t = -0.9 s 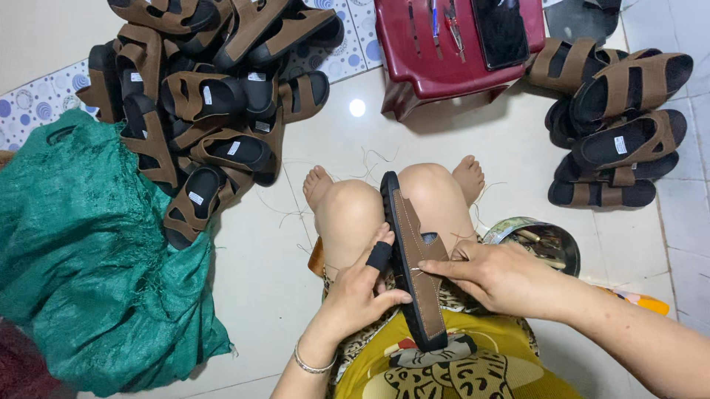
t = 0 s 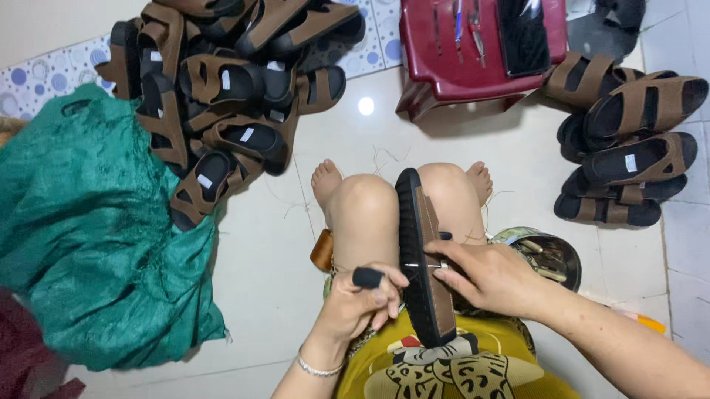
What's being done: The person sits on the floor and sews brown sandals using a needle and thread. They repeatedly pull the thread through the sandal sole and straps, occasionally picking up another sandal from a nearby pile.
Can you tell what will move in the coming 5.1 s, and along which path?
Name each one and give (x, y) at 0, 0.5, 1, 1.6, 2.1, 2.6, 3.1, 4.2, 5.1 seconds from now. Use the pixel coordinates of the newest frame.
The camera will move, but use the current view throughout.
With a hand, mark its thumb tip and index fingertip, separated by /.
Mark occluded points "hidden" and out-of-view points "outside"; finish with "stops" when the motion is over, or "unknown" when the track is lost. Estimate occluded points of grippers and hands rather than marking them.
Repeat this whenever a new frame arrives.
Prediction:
sewing awl needle: (428, 266) (490, 260) (483, 254) hidden hidden hidden (431, 260) (430, 256) (485, 261)
thin brown thread: (415, 266) (441, 268) (462, 250) (442, 260) (412, 255) (377, 249) hidden (418, 255) (439, 266)
left hand: (392, 293)/(401, 285) (391, 265)/(388, 262) (442, 285)/(432, 298) (392, 285)/(387, 303) (364, 213)/(373, 198) (310, 196)/(324, 196) (402, 268)/(388, 222) (417, 277)/(399, 239) (390, 268)/(386, 269)
right hand: (440, 276)/(428, 249) (507, 273)/(476, 252) (459, 261)/(458, 275) (586, 162)/(586, 160) (463, 298)/(462, 299) (463, 215)/(472, 255) (463, 277)/(435, 252) (435, 263)/(427, 234) (510, 275)/(474, 252)

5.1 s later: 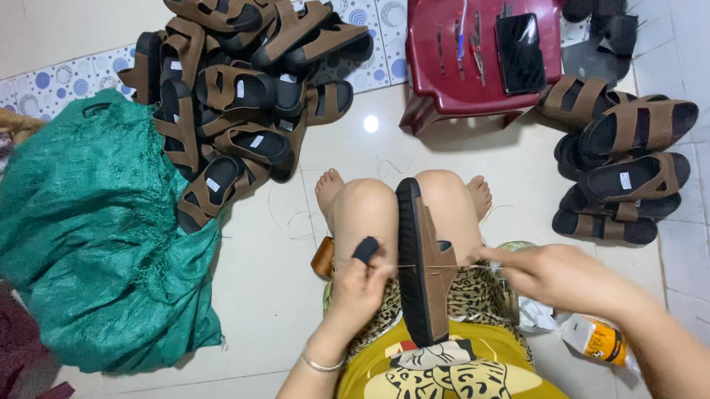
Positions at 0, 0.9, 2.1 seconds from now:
thin brown thread: (435, 266) (447, 271) (409, 268)
left hand: (387, 266)/(384, 266) (449, 295)/(418, 298) (386, 274)/(391, 274)
right hand: (503, 277)/(469, 255) (462, 268)/(469, 273) (431, 267)/(424, 267)

